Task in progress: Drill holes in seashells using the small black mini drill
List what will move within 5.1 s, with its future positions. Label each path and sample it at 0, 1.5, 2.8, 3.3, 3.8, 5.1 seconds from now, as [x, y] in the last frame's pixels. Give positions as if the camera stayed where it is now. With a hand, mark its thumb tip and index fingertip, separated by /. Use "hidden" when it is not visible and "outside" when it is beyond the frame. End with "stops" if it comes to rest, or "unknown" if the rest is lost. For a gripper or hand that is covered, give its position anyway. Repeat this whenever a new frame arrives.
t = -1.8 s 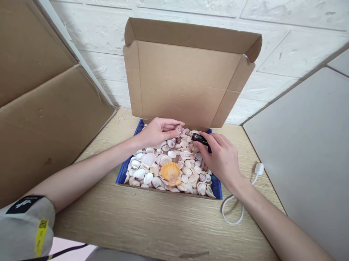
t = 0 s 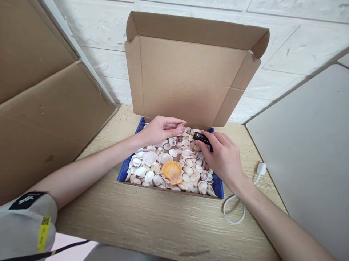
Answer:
small pink-and-white seashell: [181, 129] [180, 130] [181, 134] [181, 133] [181, 135] [182, 140]
left hand: [185, 132]/[187, 124] [184, 132]/[188, 124] [185, 138]/[188, 132] [184, 138]/[188, 129] [185, 141]/[187, 133] [189, 144]/[189, 146]

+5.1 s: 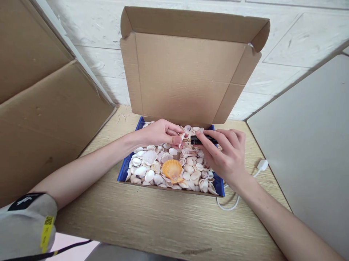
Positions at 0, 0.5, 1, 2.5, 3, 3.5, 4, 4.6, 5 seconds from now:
small pink-and-white seashell: [182, 138] [183, 136] [184, 135] [180, 127] [183, 131] [181, 128] stops
left hand: [188, 143]/[188, 144] [185, 144]/[188, 132] [186, 144]/[190, 132] [183, 131]/[187, 122] [186, 137]/[190, 129] [185, 132]/[186, 125] stops
right hand: [201, 143]/[195, 133] [195, 143]/[196, 133] [192, 143]/[195, 134] [200, 137]/[203, 126] [202, 139]/[199, 130] [200, 139]/[201, 128] stops

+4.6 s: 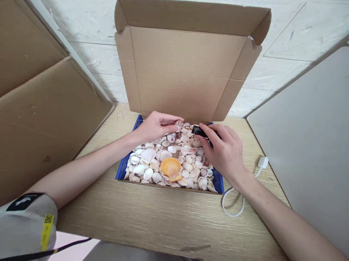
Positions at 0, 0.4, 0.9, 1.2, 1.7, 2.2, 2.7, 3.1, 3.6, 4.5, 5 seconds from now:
small pink-and-white seashell: [179, 125] [178, 125] [178, 124] [179, 127] [180, 128] [181, 130] [181, 130] [181, 133] [182, 132] [177, 121] [177, 123]
left hand: [182, 129]/[185, 120] [183, 128]/[185, 121] [182, 128]/[183, 121] [182, 131]/[185, 125] [184, 134]/[186, 128] [185, 136]/[188, 132] [183, 137]/[188, 129] [185, 137]/[187, 138] [185, 138]/[189, 127] [182, 120]/[184, 122] [182, 119]/[183, 127]

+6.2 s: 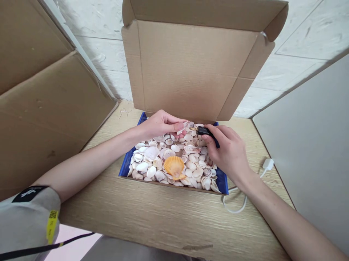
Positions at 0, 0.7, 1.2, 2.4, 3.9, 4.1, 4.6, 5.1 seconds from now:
small pink-and-white seashell: [183, 127] [185, 124] [183, 127] [184, 119] [181, 126] [182, 130] [182, 128] [183, 132]
left hand: [188, 126]/[189, 133] [189, 127]/[191, 122] [190, 127]/[189, 134] [189, 120]/[192, 119] [188, 121]/[185, 134] [190, 125]/[182, 138] [189, 123]/[189, 131] [190, 129]/[189, 135]

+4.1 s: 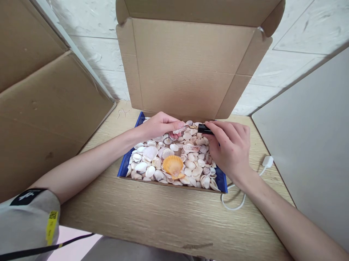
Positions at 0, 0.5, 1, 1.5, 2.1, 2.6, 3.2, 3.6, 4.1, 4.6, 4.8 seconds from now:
small pink-and-white seashell: [180, 129] [180, 127] [181, 131] [181, 131] [184, 123] [183, 125] [182, 129] [181, 132] [184, 127] [187, 129] [187, 129]
small black mini drill: [208, 130] [207, 129] [208, 130] [208, 131] [207, 130] [207, 131] [205, 132] [204, 133] [203, 135] stops
left hand: [188, 124]/[180, 138] [187, 122]/[187, 130] [187, 128]/[188, 134] [188, 128]/[182, 141] [187, 124]/[192, 124] [187, 127]/[189, 130] [187, 130]/[187, 134] [188, 130]/[184, 138] [187, 133]/[190, 128] [188, 137]/[193, 124] [188, 136]/[195, 124]
right hand: [207, 132]/[206, 124] [204, 133]/[205, 123] [206, 133]/[204, 125] [205, 134]/[203, 125] [203, 133]/[205, 123] [203, 135]/[206, 125] [201, 136]/[203, 126] [201, 138]/[202, 128] [198, 139]/[201, 129] stops

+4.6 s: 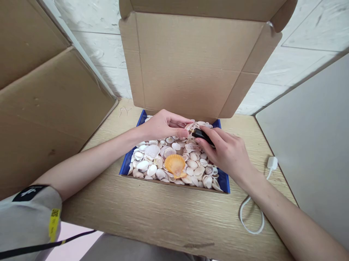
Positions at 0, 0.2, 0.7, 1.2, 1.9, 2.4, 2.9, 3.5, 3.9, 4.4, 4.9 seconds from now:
small pink-and-white seashell: [190, 128] [190, 127] [189, 125] [183, 112] [184, 115] [183, 115] [185, 121] [186, 124] [185, 125] [184, 127] [188, 127]
small black mini drill: [204, 136] [204, 136] [202, 136] [208, 130] [207, 130] [207, 130] [210, 129] [208, 133] [208, 132] [208, 132] [204, 133]
left hand: [191, 136]/[196, 123] [191, 135]/[198, 123] [190, 132]/[195, 123] [188, 111]/[190, 112] [188, 118]/[192, 110] [187, 117]/[192, 109] [189, 122]/[192, 121] [189, 128]/[192, 124] [190, 130]/[191, 124] [189, 133]/[190, 127] [191, 132]/[193, 126]
right hand: [198, 139]/[201, 128] [198, 139]/[201, 127] [197, 140]/[199, 128] [203, 134]/[207, 121] [204, 134]/[207, 121] [204, 134]/[208, 121] [209, 132]/[207, 121] [206, 136]/[204, 124] [207, 135]/[204, 125] [210, 136]/[203, 126] [205, 136]/[200, 126]

